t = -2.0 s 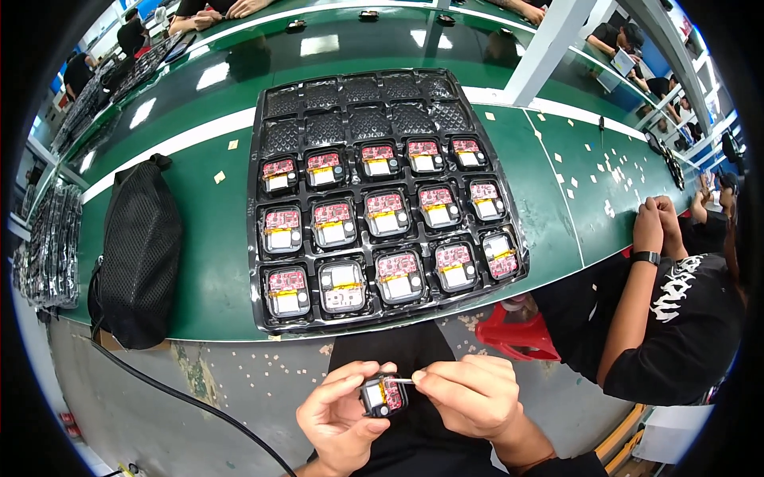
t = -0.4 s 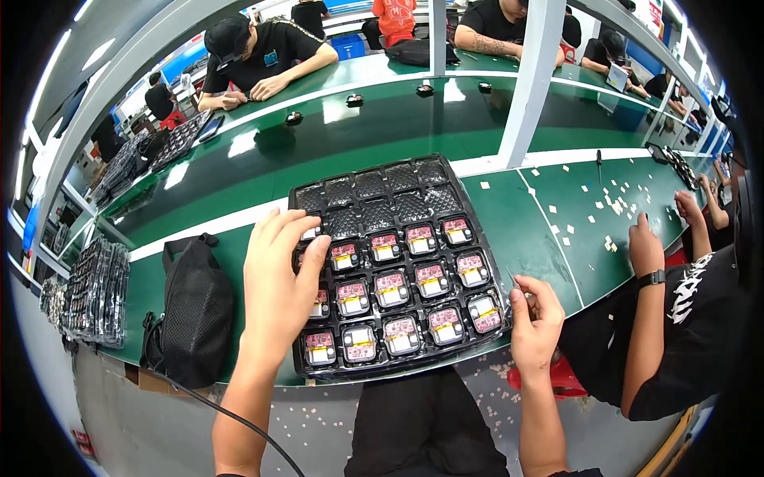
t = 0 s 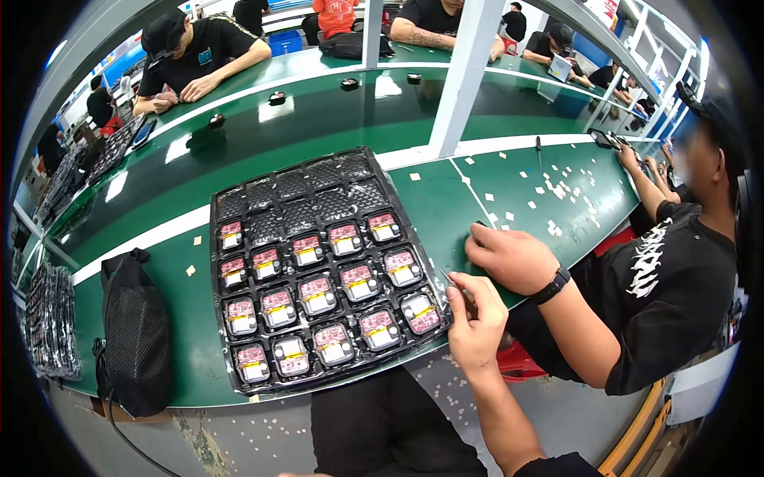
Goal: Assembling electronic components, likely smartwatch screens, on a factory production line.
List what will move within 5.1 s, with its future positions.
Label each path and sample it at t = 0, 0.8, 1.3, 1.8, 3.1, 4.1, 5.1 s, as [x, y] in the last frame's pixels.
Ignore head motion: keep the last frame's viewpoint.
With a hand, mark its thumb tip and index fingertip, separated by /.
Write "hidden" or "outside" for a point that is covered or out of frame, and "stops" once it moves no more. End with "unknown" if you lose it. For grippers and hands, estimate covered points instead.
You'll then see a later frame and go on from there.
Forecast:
metal tweezers: [450, 280] [483, 258] [499, 273] [451, 422] [381, 415] [388, 410] [385, 409]
smartwatch module with red circuit board: hidden [470, 244] [486, 261] [403, 427] [355, 429] [366, 426] [364, 424]
right hand: [451, 287]/[454, 276] [473, 263]/[481, 243] [479, 273]/[492, 266] [416, 446]/[431, 412] [389, 417]/[389, 405] [397, 412]/[402, 406] [400, 412]/[396, 402]

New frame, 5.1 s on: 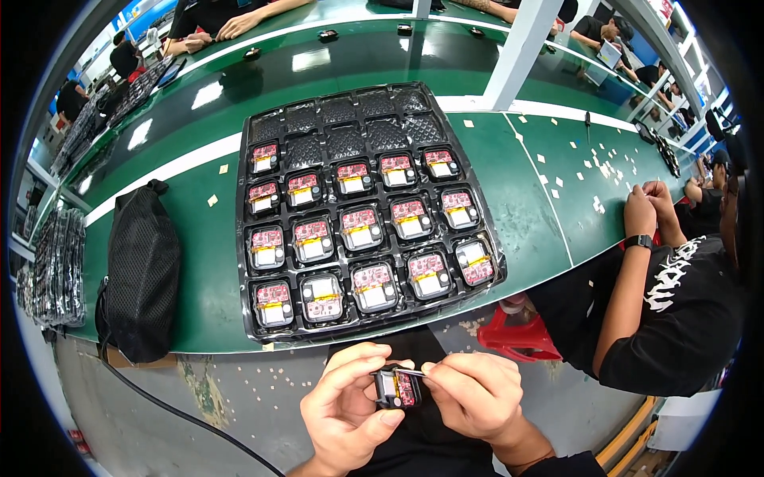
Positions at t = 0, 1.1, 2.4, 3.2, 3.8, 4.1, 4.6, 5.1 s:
metal tweezers: [414, 372] [503, 234] [491, 235] [494, 237] [493, 236] [494, 239] [494, 235] [545, 222]
smartwatch module with red circuit board: [398, 389] [306, 150] stops
left hand: [400, 418]/[376, 354] [324, 182]/[313, 161] [473, 393]/[478, 388] [455, 406]/[466, 394] [452, 402]/[467, 390] stops
right hand: [429, 376]/[430, 365] [499, 240]/[501, 230] [493, 244]/[494, 233] [494, 245]/[495, 235] [496, 245]/[497, 235] [496, 245]/[497, 234] [499, 246]/[501, 237] [527, 222]/[550, 199]

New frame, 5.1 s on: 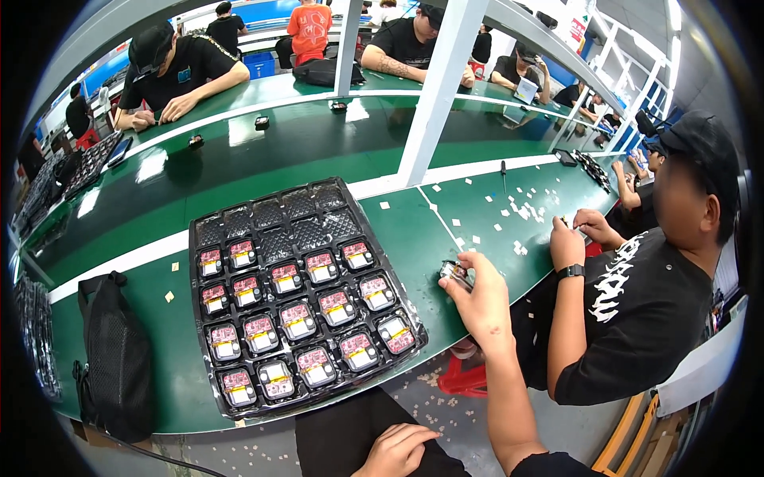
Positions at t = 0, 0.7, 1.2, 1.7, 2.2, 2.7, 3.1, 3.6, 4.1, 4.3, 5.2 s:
metal tweezers: [464, 278] [394, 436] [369, 433] [371, 432] [369, 433] [372, 430] [372, 428] [407, 415] [425, 292] [416, 293] [415, 295]
smartwatch module with red circuit board: [454, 274] [359, 448] [351, 444] [352, 444] [353, 445] [355, 441] [355, 436] [338, 452] [266, 270] [261, 245] [274, 240]
left hand: [421, 444]/[433, 435] [361, 474]/[356, 426] [343, 468]/[342, 420] [347, 466]/[346, 420] [356, 461]/[342, 421] [362, 458]/[345, 417] [359, 454]/[348, 415] outside/[323, 427] [278, 286]/[263, 252] [274, 246]/[264, 233] [250, 266]/[276, 245]
right hand: [447, 283]/[466, 257] [378, 476]/[395, 423] [379, 436]/[383, 428] [379, 436]/[383, 426] [377, 435]/[380, 426] [378, 432]/[383, 424] [380, 427]/[384, 422] [404, 412]/[413, 403] [427, 298]/[428, 295] [423, 301]/[424, 298] [421, 303]/[424, 297]

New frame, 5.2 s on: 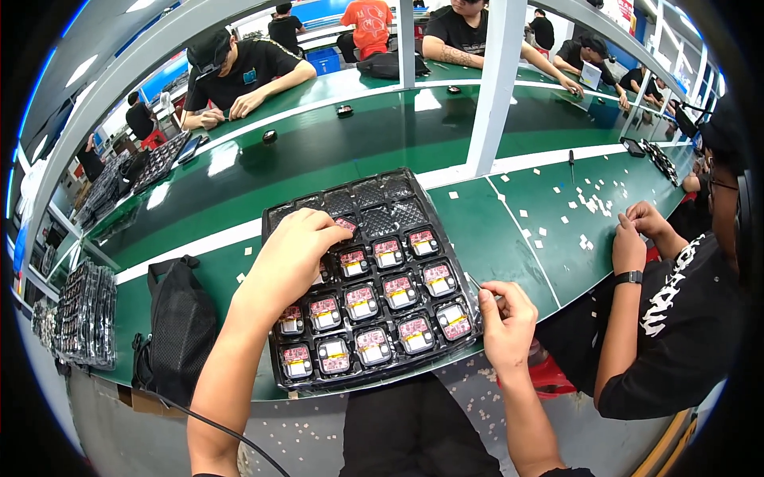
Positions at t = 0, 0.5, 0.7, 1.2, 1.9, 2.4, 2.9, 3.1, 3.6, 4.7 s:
left hand: [320, 252]/[345, 233] [325, 242]/[349, 230] [325, 243]/[348, 228] [343, 239]/[351, 219] [253, 275]/[257, 247] [264, 339]/[265, 299] [260, 335]/[262, 299] [262, 335]/[259, 303] [265, 337]/[256, 305] [264, 337]/[252, 305]
right hand: [483, 293]/[486, 288] [484, 292]/[486, 287] [482, 291]/[485, 286] [482, 291]/[485, 286] [482, 293]/[485, 288] [485, 288]/[483, 288] [479, 283]/[472, 282] stops

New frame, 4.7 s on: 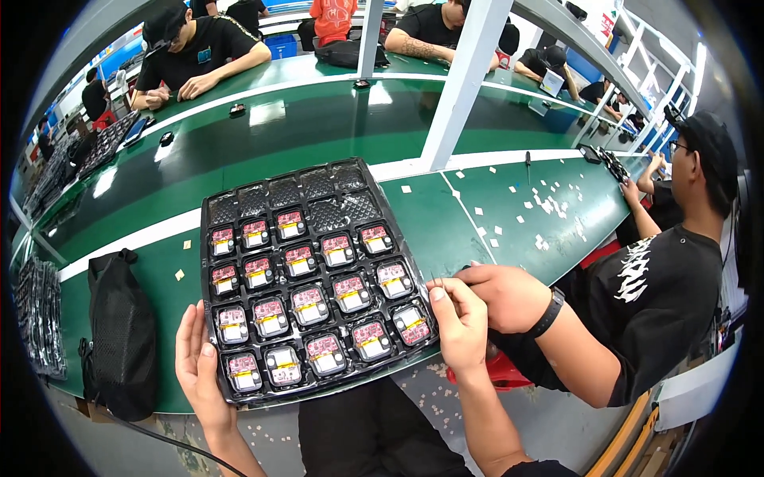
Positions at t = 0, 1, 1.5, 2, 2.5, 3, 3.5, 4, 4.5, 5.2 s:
metal tweezers: [437, 279] [482, 295] [462, 442] [410, 415] [378, 415] [378, 418] [378, 414] [374, 413] [416, 415] hidden
smartwatch module with red circuit board: hidden [470, 284] [414, 440] [359, 436] [361, 430] [358, 429] [360, 426] [356, 425] [336, 441] [325, 216]
left hand: [207, 343]/[193, 306] [368, 466]/[344, 449] [381, 467]/[401, 415] [371, 460]/[359, 412] [374, 454]/[346, 406] [372, 453]/[345, 405] [375, 445]/[348, 403] [372, 443]/[345, 402] [352, 468]/[310, 411] [335, 220]/[326, 204]
right hand: [433, 289]/[424, 285] [463, 294]/[486, 261] [417, 456]/[419, 405] [388, 435]/[394, 401] [389, 418]/[389, 410] [387, 423]/[387, 412] [388, 417]/[388, 409] [384, 417]/[385, 409] [405, 429]/[411, 407] outside

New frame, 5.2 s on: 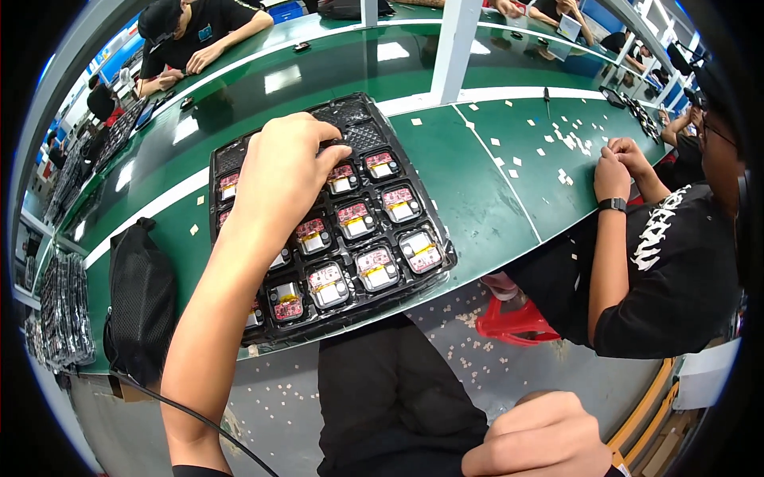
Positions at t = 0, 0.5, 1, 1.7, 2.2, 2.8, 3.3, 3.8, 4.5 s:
metal tweezers: hidden hidden hidden hidden hidden hidden [485, 320] [493, 215] [493, 207]
smartwatch module with red circuit board: [331, 145] [342, 139] [344, 138] [331, 145] stops
left hand: [342, 150]/[332, 135] [354, 154]/[334, 153] [340, 152]/[335, 140] [380, 302]/[372, 254] [431, 389]/[441, 375] [439, 373]/[446, 360] [442, 375]/[448, 361] [441, 379]/[449, 367] [452, 383]/[462, 369]
right hand: outside outside outside outside/[430, 431] outside/[367, 387] outside [461, 326]/[499, 271] [473, 223]/[492, 195] [469, 210]/[486, 197]

